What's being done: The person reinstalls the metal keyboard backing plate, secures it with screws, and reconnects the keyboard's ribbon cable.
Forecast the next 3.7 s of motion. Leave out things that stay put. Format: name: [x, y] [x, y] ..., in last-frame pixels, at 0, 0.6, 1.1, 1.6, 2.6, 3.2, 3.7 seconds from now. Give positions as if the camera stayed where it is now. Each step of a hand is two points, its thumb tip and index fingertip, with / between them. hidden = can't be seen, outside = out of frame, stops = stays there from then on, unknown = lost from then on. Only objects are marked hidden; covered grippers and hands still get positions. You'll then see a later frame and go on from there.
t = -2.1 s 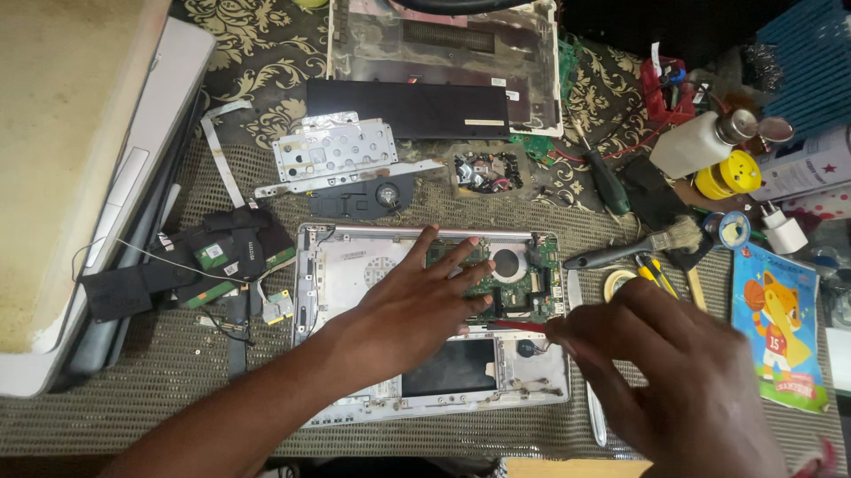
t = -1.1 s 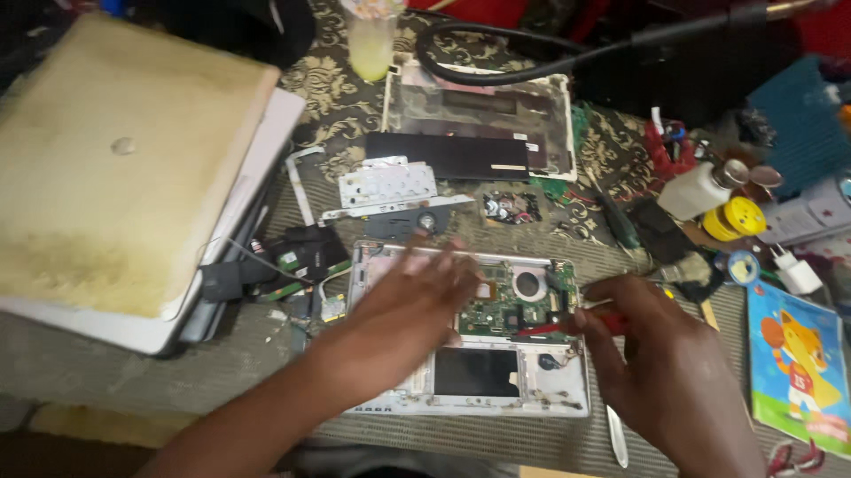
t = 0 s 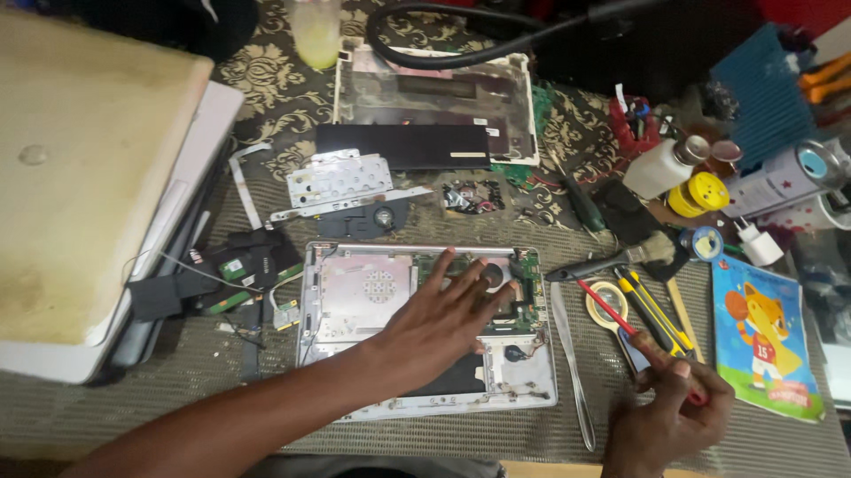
red screwdriver: [644, 343] [649, 344] [657, 336] [663, 331] [586, 357] [605, 352] [589, 347]
left hand: [478, 356]/[515, 294] [468, 387]/[491, 313] [307, 384]/[283, 324] [281, 380]/[290, 322] [286, 371]/[294, 314] [313, 389]/[297, 321] [305, 368]/[297, 308]
right hand: [683, 370]/[683, 380] [686, 369]/[673, 364] unknown

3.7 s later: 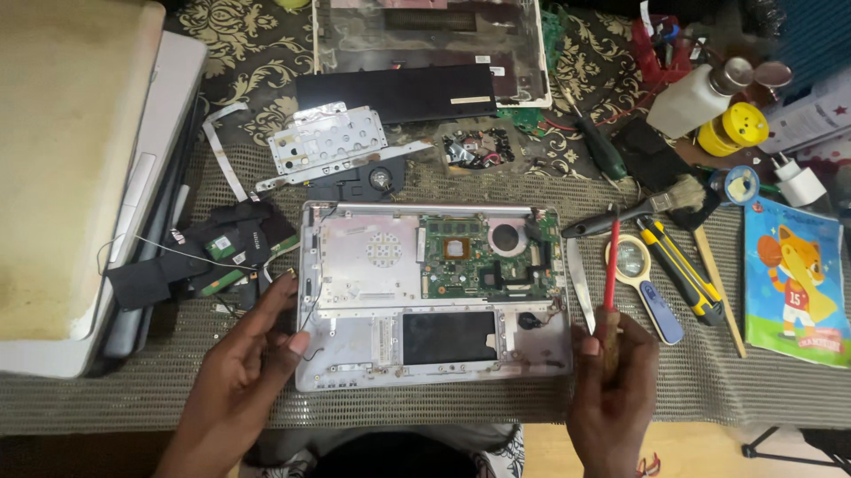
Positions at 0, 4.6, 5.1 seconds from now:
red screwdriver: [609, 308] [644, 299] [637, 305]
black touchpad module with green circuit board: [233, 254] [233, 243] [190, 161]
left hand: [303, 349]/[290, 285] [200, 260]/[218, 237] [148, 198]/[157, 170]
right hand: [594, 351]/[613, 326] [641, 295]/[649, 312] [628, 331]/[650, 316]

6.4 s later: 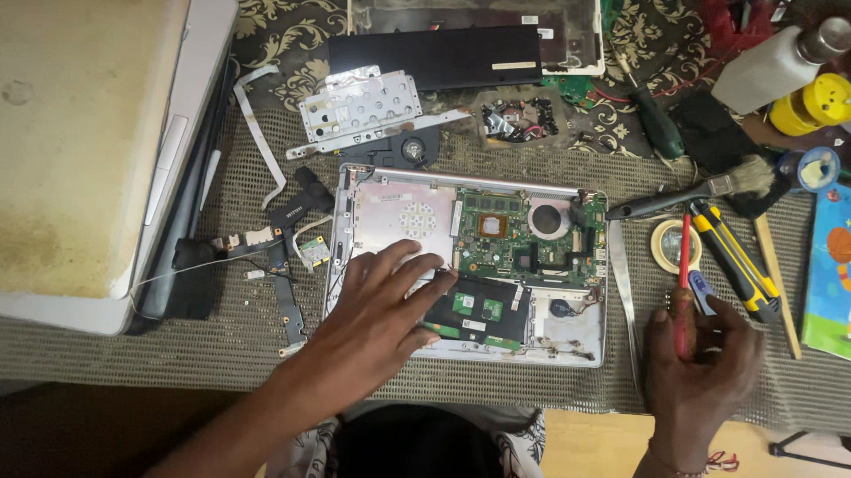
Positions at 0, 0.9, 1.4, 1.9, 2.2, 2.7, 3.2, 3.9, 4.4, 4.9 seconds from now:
left hand: [433, 342]/[456, 285] [441, 345]/[454, 282] [436, 371]/[453, 300] [437, 373]/[452, 300] [437, 367]/[459, 300] [442, 372]/[460, 297] [440, 367]/[456, 295] [437, 373]/[440, 294] [431, 372]/[434, 291] [421, 368]/[425, 302]
right hand: [667, 316]/[715, 306] [538, 314]/[540, 283] [532, 322]/[534, 292] [525, 326]/[530, 286] [524, 323]/[531, 292] [551, 313]/[539, 279] [542, 325]/[523, 291] [523, 326]/[525, 287] [515, 310]/[494, 289] [499, 317]/[483, 284]

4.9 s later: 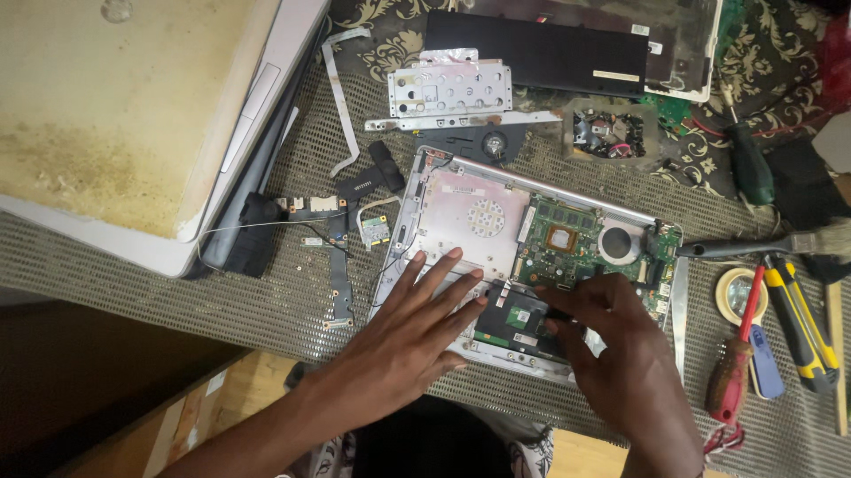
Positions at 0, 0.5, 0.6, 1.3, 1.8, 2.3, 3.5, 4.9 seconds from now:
left hand: [470, 369]/[491, 306] [464, 369]/[492, 304] [465, 370]/[495, 308] [470, 374]/[487, 320] [484, 373]/[521, 298] [479, 371]/[511, 296] [484, 372]/[527, 302] [467, 373]/[502, 278]
right hand: [555, 333]/[545, 297] [566, 327]/[552, 304] [567, 326]/[554, 303] [540, 335]/[537, 294] [535, 349]/[527, 304] [641, 370]/[642, 324] [609, 367]/[599, 315] [596, 359]/[604, 322]

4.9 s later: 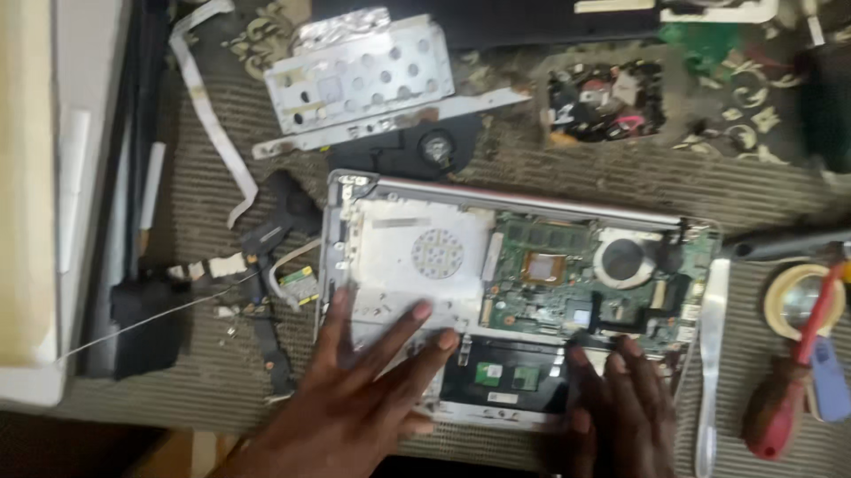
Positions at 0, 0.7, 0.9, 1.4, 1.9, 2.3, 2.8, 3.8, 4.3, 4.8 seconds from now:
left hand: [435, 439]/[450, 355] [384, 422]/[454, 373] [393, 420]/[465, 378] outside/[539, 396] [520, 473]/[533, 383] [519, 469]/[537, 385] [505, 451]/[540, 390] [472, 449]/[497, 352] [481, 443]/[496, 349] [516, 462]/[539, 402]
right hand: [590, 423]/[602, 370] [617, 455]/[662, 400] [644, 470]/[700, 433] [652, 472]/[711, 442] [653, 458]/[712, 422] [652, 453]/[679, 414] [651, 459]/[705, 427] [515, 449]/[646, 401] [511, 439]/[649, 395] [579, 389]/[596, 365]

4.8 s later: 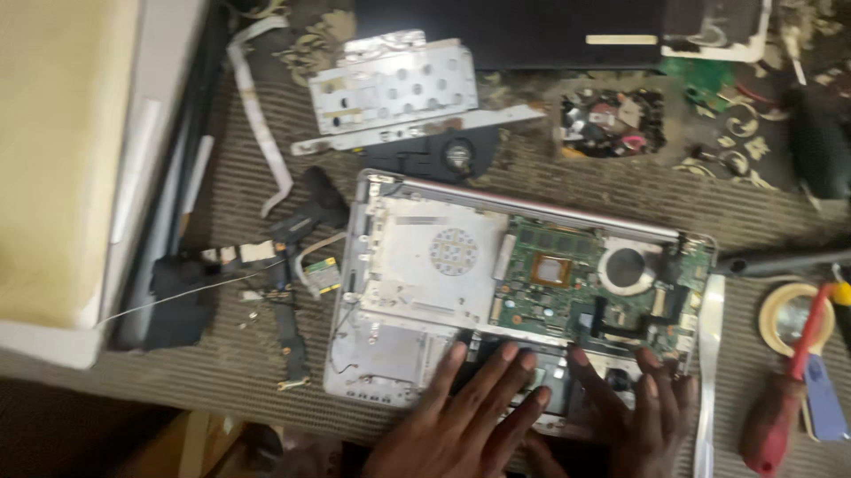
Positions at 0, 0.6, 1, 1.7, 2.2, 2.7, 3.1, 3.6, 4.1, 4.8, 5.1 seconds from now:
left hand: [524, 455]/[548, 397] [535, 454]/[545, 383] [546, 464]/[544, 383] [555, 460]/[545, 381] [539, 462]/[543, 388] [483, 473]/[481, 370] outside/[465, 413] [336, 430]/[452, 419] [377, 431]/[496, 429] [454, 462]/[528, 433] [459, 443]/[543, 402]
right hand: [585, 393]/[602, 369] [534, 450]/[636, 401] [575, 456]/[646, 409] [589, 437]/[592, 375] [557, 427]/[566, 386] [549, 432]/[573, 382] [539, 447]/[571, 388] [546, 451]/[575, 394] [564, 455]/[583, 390] [576, 455]/[583, 392] [577, 457]/[589, 396]

